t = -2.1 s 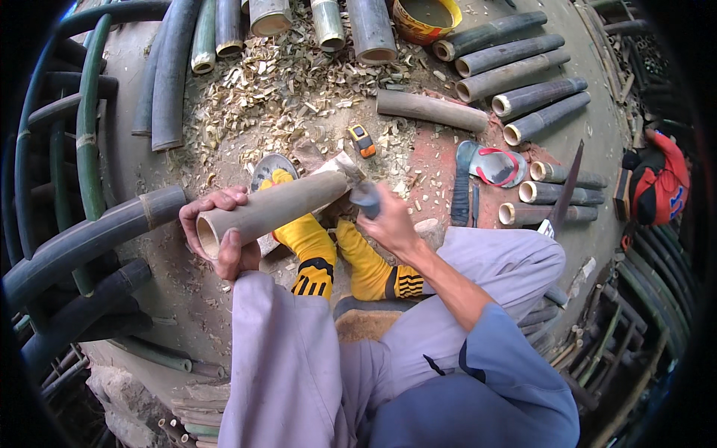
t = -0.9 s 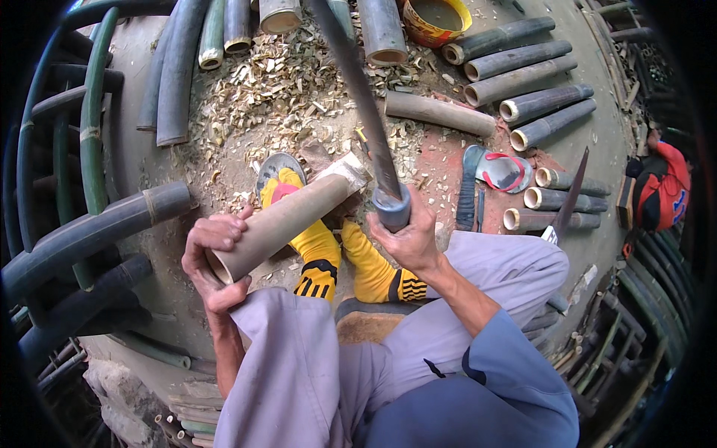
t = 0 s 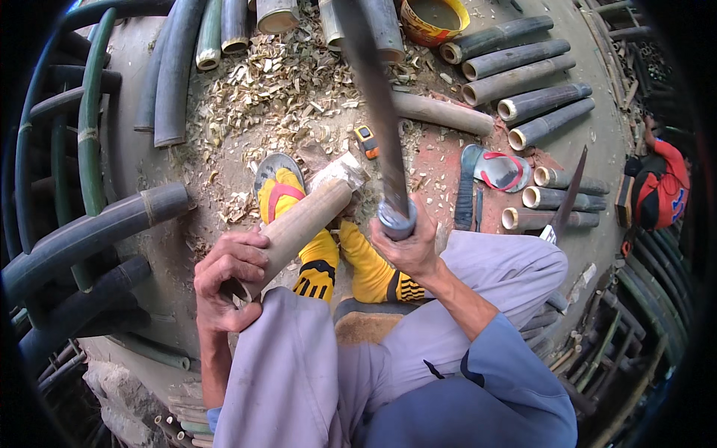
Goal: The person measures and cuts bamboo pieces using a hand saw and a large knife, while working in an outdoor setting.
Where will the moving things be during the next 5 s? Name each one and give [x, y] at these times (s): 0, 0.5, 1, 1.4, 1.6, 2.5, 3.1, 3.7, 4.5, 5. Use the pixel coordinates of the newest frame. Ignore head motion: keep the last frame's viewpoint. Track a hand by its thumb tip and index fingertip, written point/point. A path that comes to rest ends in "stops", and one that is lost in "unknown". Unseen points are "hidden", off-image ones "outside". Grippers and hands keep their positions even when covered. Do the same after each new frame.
large knife with blue handle: [381, 112] [372, 170] [345, 164] [359, 183] [338, 167] [354, 117] [340, 156] [352, 153] [344, 152] [338, 155]
short tan bamboo tube: [294, 233] [301, 236] [302, 233] [295, 241] [287, 233] [281, 217] [285, 221] [185, 228] [287, 181] [272, 195]
left hand: [257, 295]/[257, 276] [267, 298]/[263, 292] [260, 305]/[268, 297] [257, 305]/[258, 303] [255, 290]/[261, 271] [242, 270]/[246, 260] [240, 278]/[251, 253] [206, 225]/[148, 178] [245, 165]/[213, 153] [223, 177]/[195, 159]

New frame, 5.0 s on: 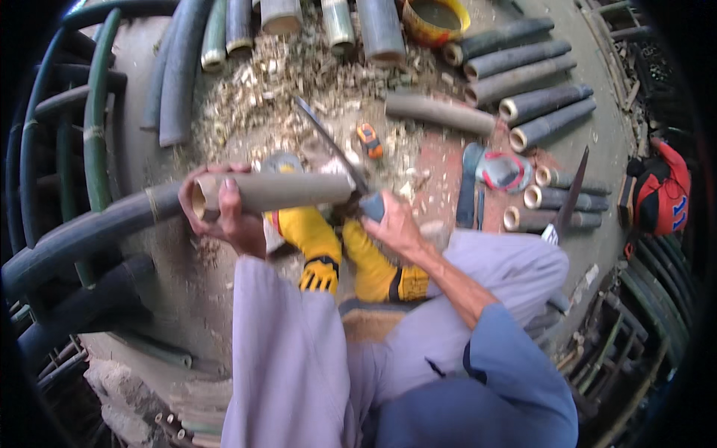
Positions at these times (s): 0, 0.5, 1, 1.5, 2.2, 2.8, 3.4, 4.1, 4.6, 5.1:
large knife with blue handle: [339, 155] [338, 146] [343, 136] [379, 108] [337, 151] [341, 126] [361, 185] [340, 147] [342, 160] [332, 153]
short tan bamboo tube: [274, 192] [279, 197] [286, 201] [280, 206] [280, 195] [273, 202] [282, 200] [284, 184] [284, 195] [282, 195]
left hand: [227, 174]/[200, 157] [239, 199]/[208, 173] [263, 207]/[229, 174] [260, 219]/[231, 178] [223, 192]/[211, 174] [223, 212]/[211, 182] [241, 216]/[230, 176] [233, 173]/[214, 158] [238, 191]/[221, 164] [248, 207]/[232, 169]

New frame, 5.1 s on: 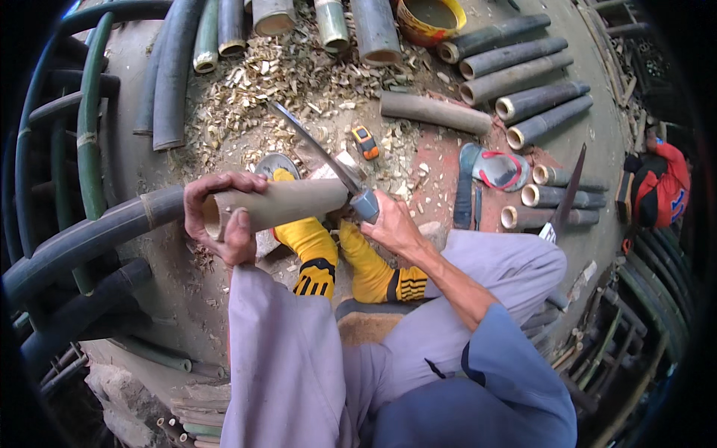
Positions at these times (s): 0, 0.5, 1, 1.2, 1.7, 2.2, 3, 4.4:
large knife with blue handle: [327, 158] [331, 153] [330, 150] [362, 142] [356, 182] [336, 160] [379, 115] [433, 71]
short tan bamboo tube: [278, 205] [274, 213] [269, 203] [273, 208] [278, 209] [277, 215] [274, 214] [200, 172]
short grey-brown bamboo tube: [436, 111] [436, 111] [436, 111] [436, 111] [436, 111] [436, 111] [436, 111] [414, 118]
left hand: [243, 217]/[226, 179] [243, 235]/[223, 188] [201, 200]/[182, 176] [213, 199]/[194, 187] [226, 228]/[207, 197] [231, 240]/[217, 197] [204, 219]/[193, 204] [223, 219]/[206, 207]
right hand: [367, 221]/[373, 202] [367, 222]/[373, 203] [368, 226]/[374, 208] [365, 222]/[376, 204] [366, 217]/[375, 202] [371, 218]/[376, 207] [366, 222]/[376, 204] [460, 151]/[471, 128]

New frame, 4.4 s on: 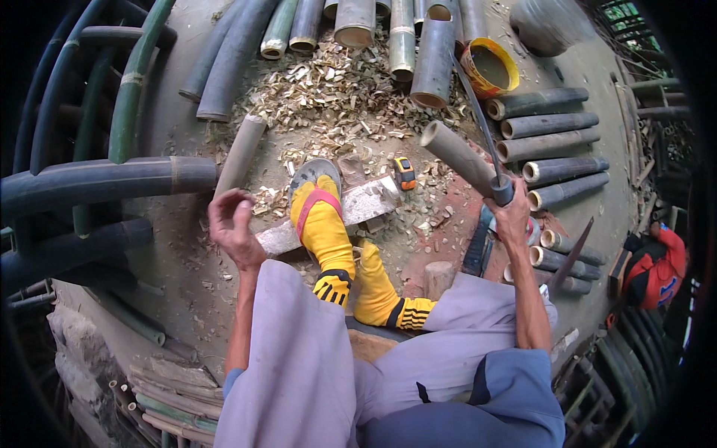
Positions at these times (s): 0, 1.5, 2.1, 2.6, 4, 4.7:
large knife with blue handle: [481, 121] [468, 156] [376, 177] [357, 193] [375, 181] [458, 155]
short grey-brown bamboo tube: [463, 160] [326, 196] [333, 193] [315, 213] [320, 198] [317, 207]
left hand: [254, 205]/[239, 188] [286, 174]/[272, 150] [290, 177]/[277, 146] [274, 206]/[265, 163] [270, 178]/[250, 157] [270, 207]/[253, 161]
right hand: [487, 199]/[501, 180] [386, 246]/[405, 229] [382, 239]/[393, 229] [382, 250]/[390, 236] [384, 242]/[398, 227] [392, 246]/[410, 229]

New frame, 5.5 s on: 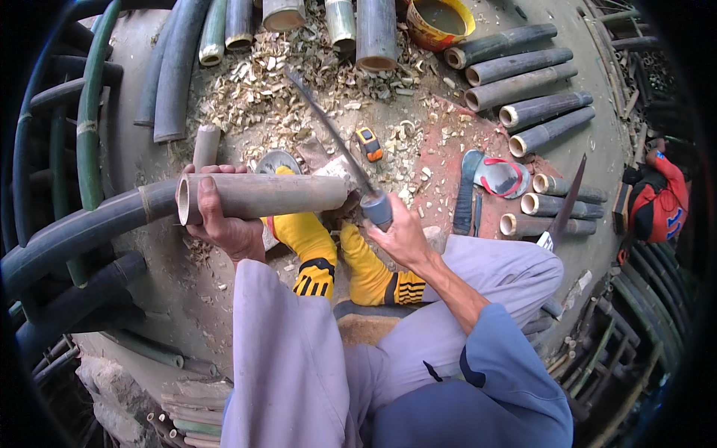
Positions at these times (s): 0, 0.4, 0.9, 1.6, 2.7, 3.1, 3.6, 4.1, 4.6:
large knife with blue handle: [339, 143] [339, 153] [341, 146] [357, 191] [340, 158] [333, 160] [345, 157] stops
short grey-brown bamboo tube: [264, 195] [279, 191] [270, 195] [277, 207] [267, 192] [273, 196] [281, 191] [286, 177] [277, 194]
left hand: [208, 184]/[192, 163] [247, 184]/[219, 163] [231, 187]/[212, 159] [252, 217]/[225, 174] [210, 169]/[194, 158] [226, 187]/[212, 157] [234, 192]/[217, 151] [241, 169]/[220, 134] [230, 185]/[208, 158]
right hand: [368, 221]/[378, 200] [367, 225]/[377, 211] [365, 220]/[371, 199] [364, 228]/[366, 212] [370, 222]/[376, 205] [364, 226]/[369, 212] [370, 225]/[374, 211] stops

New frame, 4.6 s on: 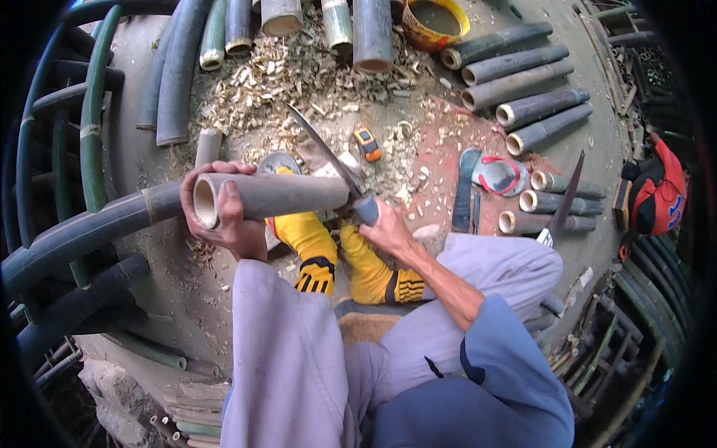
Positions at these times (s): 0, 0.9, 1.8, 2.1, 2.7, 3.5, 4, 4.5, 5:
large knife with blue handle: [334, 160] [334, 155] [360, 172] [340, 156] [334, 156] [334, 155] [384, 114] [363, 121] [390, 117]
short grey-brown bamboo tube: [272, 195] [281, 196] [268, 197] [277, 194] [221, 198] [247, 209] [260, 204] [261, 195] [263, 196]
left hand: [226, 187]/[206, 162] [250, 200]/[227, 165] [206, 192]/[177, 182] [197, 202]/[178, 195] [245, 202]/[223, 176] [228, 214]/[195, 174] [227, 195]/[207, 180] [235, 177]/[215, 164] [237, 179]/[222, 169]
right hand: [363, 224]/[369, 207] [363, 224]/[365, 206] [357, 218]/[364, 201] [365, 221]/[373, 202] [356, 217]/[369, 199] [356, 216]/[368, 197] [362, 226]/[386, 195] [354, 226]/[374, 203] [353, 221]/[367, 204]

